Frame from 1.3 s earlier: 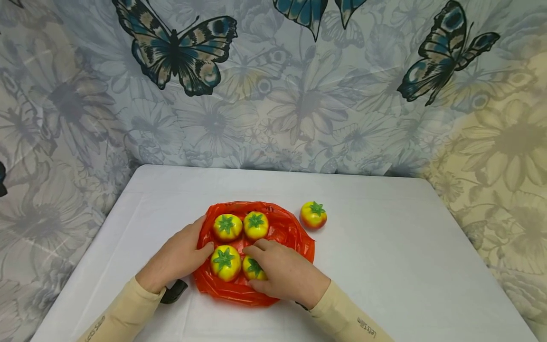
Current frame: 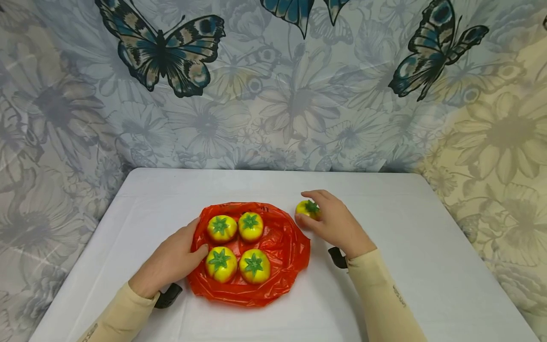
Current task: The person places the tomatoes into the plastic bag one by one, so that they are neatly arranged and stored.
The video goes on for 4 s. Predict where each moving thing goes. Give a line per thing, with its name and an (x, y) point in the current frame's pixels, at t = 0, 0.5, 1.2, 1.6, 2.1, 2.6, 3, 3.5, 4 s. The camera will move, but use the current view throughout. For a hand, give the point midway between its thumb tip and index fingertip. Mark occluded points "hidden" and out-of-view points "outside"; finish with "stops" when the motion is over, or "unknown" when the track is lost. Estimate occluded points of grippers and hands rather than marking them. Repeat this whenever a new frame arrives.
yellow-red tomato with green leafy top: (309, 214) (308, 213) (307, 214) (308, 211) (299, 210) (281, 221) (273, 233) (271, 238) (270, 240)
right hand: (307, 206) (310, 207) (308, 210) (308, 208) (298, 210) (280, 224) (272, 235) (270, 240) (268, 244)

